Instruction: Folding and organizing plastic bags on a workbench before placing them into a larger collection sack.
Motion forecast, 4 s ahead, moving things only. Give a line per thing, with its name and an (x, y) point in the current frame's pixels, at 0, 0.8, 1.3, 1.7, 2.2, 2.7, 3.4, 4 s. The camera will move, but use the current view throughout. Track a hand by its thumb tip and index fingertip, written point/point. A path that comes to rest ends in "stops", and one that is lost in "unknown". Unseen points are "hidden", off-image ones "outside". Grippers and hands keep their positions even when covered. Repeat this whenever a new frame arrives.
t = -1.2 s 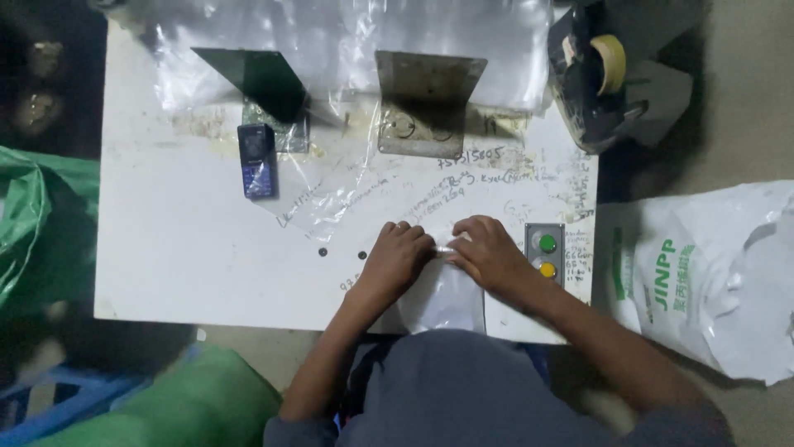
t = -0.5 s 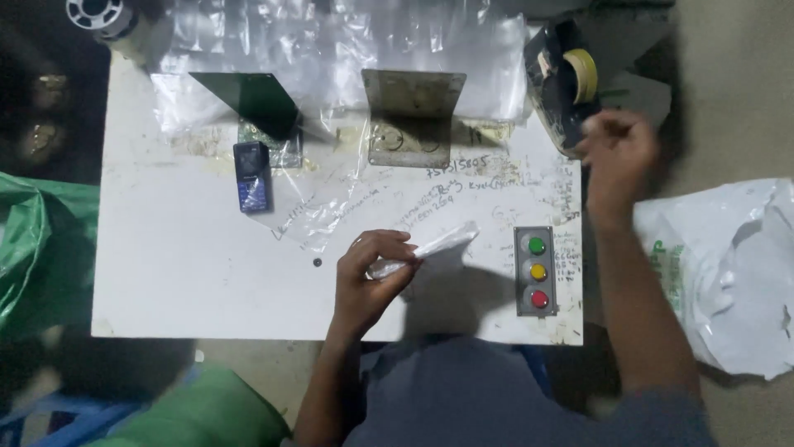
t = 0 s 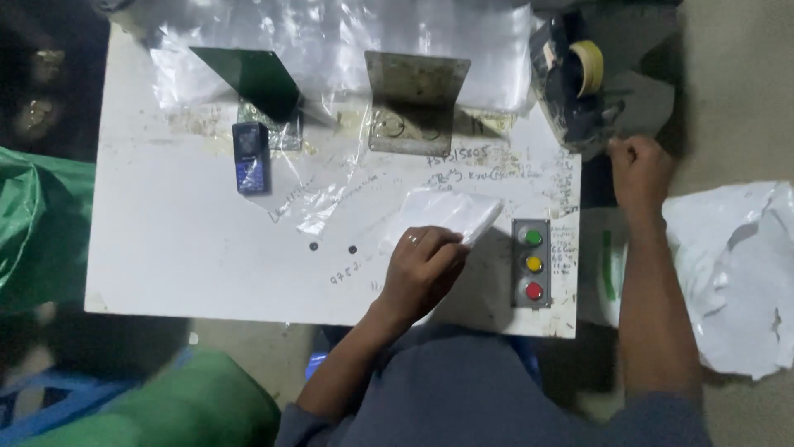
folded packet of clear plastic bags: (443, 226) (493, 224) stops
stack of clear plastic bags: (246, 50) (246, 50) (204, 37) (61, 84) (331, 235) (306, 195) stops
stack of clear plastic bags: (447, 50) (447, 50) (440, 11) (585, 11) (462, 184) (419, 296) (412, 271) (442, 265)
left hand: (465, 253)/(458, 254) (303, 123)/(312, 126) (184, 54)/(179, 69) (134, 121)/(107, 109) (302, 202)/(254, 189) (398, 325)/(382, 350) (394, 271)/(361, 248) (438, 258)/(430, 254)
right hand: (608, 142)/(608, 158) (502, 156)/(529, 136) (482, 41)/(497, 28) (623, 44)/outside (582, 187)/(581, 157) (470, 280)/(462, 255) (470, 295)/(456, 278) (451, 292)/(453, 263)

